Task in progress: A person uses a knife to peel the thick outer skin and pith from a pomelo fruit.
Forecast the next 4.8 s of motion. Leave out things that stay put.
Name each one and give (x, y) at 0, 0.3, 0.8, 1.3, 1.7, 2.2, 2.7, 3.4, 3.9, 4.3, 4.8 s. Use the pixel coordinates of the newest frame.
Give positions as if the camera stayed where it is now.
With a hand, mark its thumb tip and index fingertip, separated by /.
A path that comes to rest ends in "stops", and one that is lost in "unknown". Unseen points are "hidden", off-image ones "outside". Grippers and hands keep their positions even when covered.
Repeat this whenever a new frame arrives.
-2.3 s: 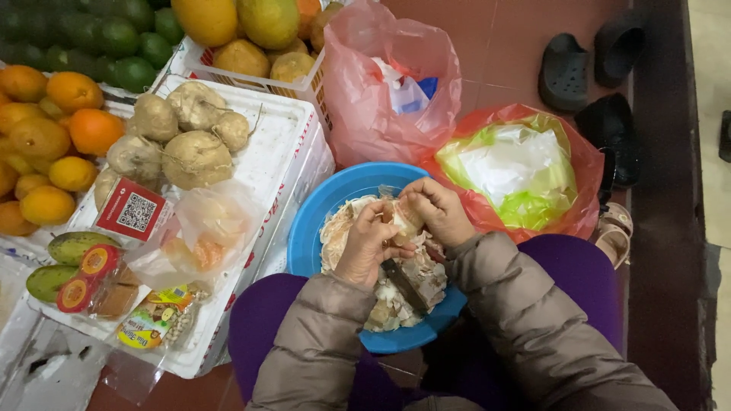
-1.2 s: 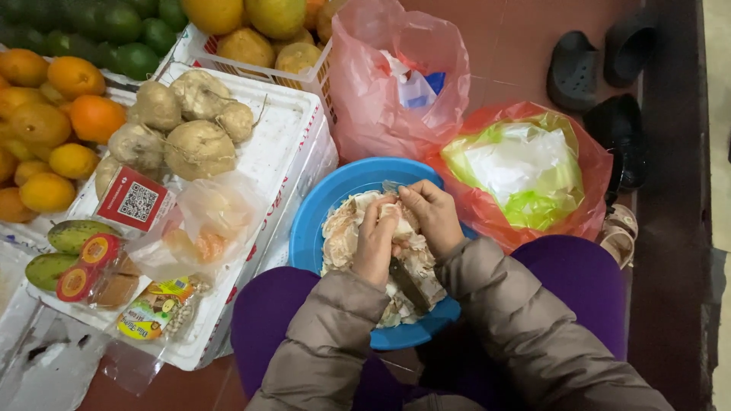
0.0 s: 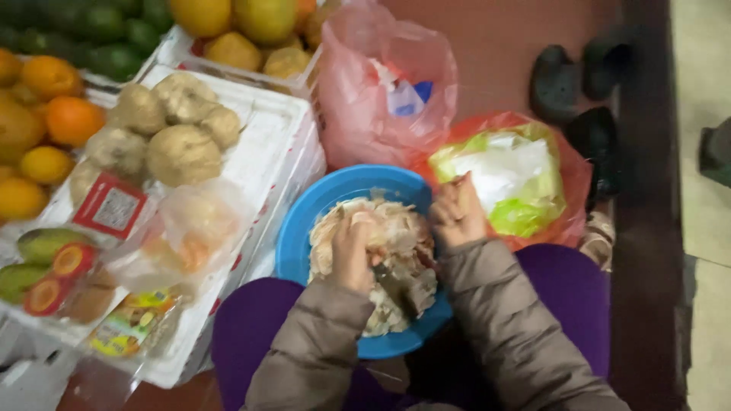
pomelo segment: (369, 231) (376, 231) (371, 216) (377, 221) (388, 221) (383, 222) (386, 226) (388, 220) (379, 216) (379, 215) (363, 215)
left hand: (368, 218)/(372, 212) (373, 213)/(374, 202) (349, 201)/(361, 193) (363, 197)/(370, 183) (380, 211)/(381, 194) (374, 204)/(385, 193) (381, 208)/(385, 205) (359, 198)/(377, 184) (389, 206)/(375, 193) (375, 203)/(367, 196) (341, 193)/(361, 195)
right hand: (469, 173)/(460, 183) (461, 168)/(449, 179) (401, 211)/(402, 196) (391, 224)/(389, 222) (401, 217)/(398, 215) (397, 223)/(394, 221) (404, 218)/(400, 217) (405, 213)/(403, 214) (391, 221)/(387, 226) stops

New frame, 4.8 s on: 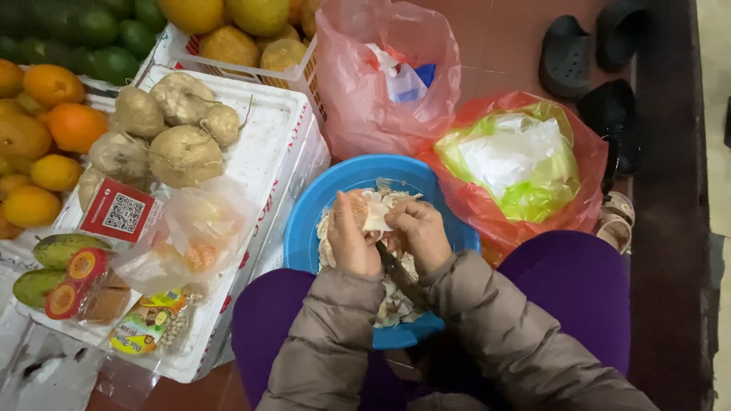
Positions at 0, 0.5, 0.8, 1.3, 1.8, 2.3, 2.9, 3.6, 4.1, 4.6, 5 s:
pomelo segment: (363, 210) (342, 211) (353, 207) (380, 204) (386, 204) (390, 206) (383, 204) (388, 210) (352, 225) (228, 270) (143, 306)
small clear plastic bag of pomelo flesh: (188, 240) (188, 240) (188, 240) (188, 240) (188, 240) (188, 240) (188, 240) (188, 240) (188, 240) (188, 240) (175, 246)
left hand: (339, 190)/(361, 190) (317, 188)/(342, 186) (335, 185)/(352, 177) (360, 192)/(372, 173) (383, 214)/(379, 180) (392, 215)/(385, 181) (371, 206)/(372, 176) (371, 198)/(385, 187) (339, 239)/(359, 184) (204, 260)/(206, 251) (116, 296)/(124, 294)
right hand: (389, 218)/(387, 221) (397, 197)/(404, 223) (401, 210)/(398, 204) (386, 206)/(389, 207) (403, 197)/(402, 195) (407, 196)/(404, 198) (420, 193)/(417, 182) (409, 187)/(411, 156) (346, 241)/(355, 183) (250, 215)/(247, 155) (175, 223)/(151, 181)

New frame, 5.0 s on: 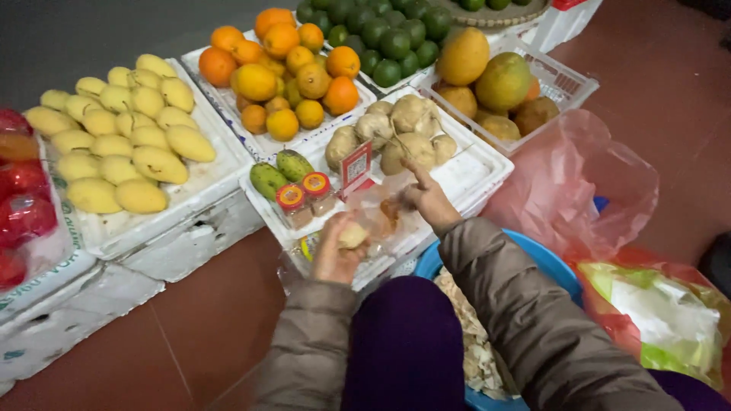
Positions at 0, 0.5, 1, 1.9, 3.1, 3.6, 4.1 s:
pomelo segment: (352, 235) (342, 272) (317, 272) (325, 257) (293, 255) (351, 200) hidden
small clear plastic bag of pomelo flesh: (386, 210) (399, 196) (395, 201) (386, 210) (376, 207) (389, 214) (402, 217)
left hand: (345, 218)/(344, 219) (333, 250)/(335, 253) (309, 253)/(320, 255) (317, 239)/(324, 240) (286, 236)/(291, 236) (350, 181)/(344, 182) (396, 211)/(393, 201)
right hand: (400, 196)/(401, 160) (415, 168)/(417, 139) unknown

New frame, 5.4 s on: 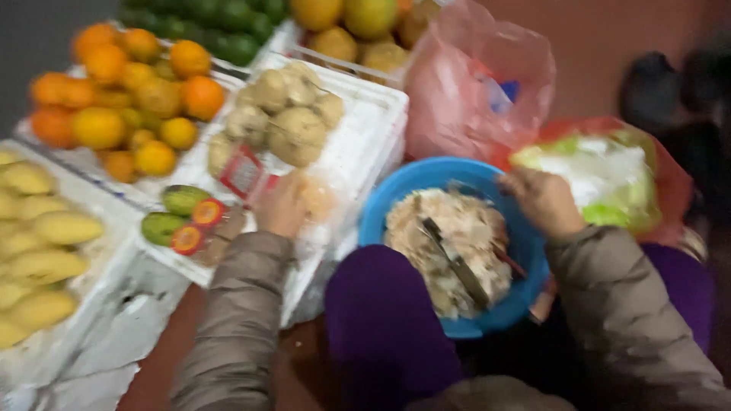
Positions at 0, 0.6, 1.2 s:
small clear plastic bag of pomelo flesh: (311, 203) (364, 213) (364, 213)
left hand: (299, 193)/(298, 168) (370, 175)/(356, 135) (408, 235)/(403, 225)
right hand: (494, 180)/(497, 180) (462, 289)/(474, 280) (505, 282)/(495, 246)

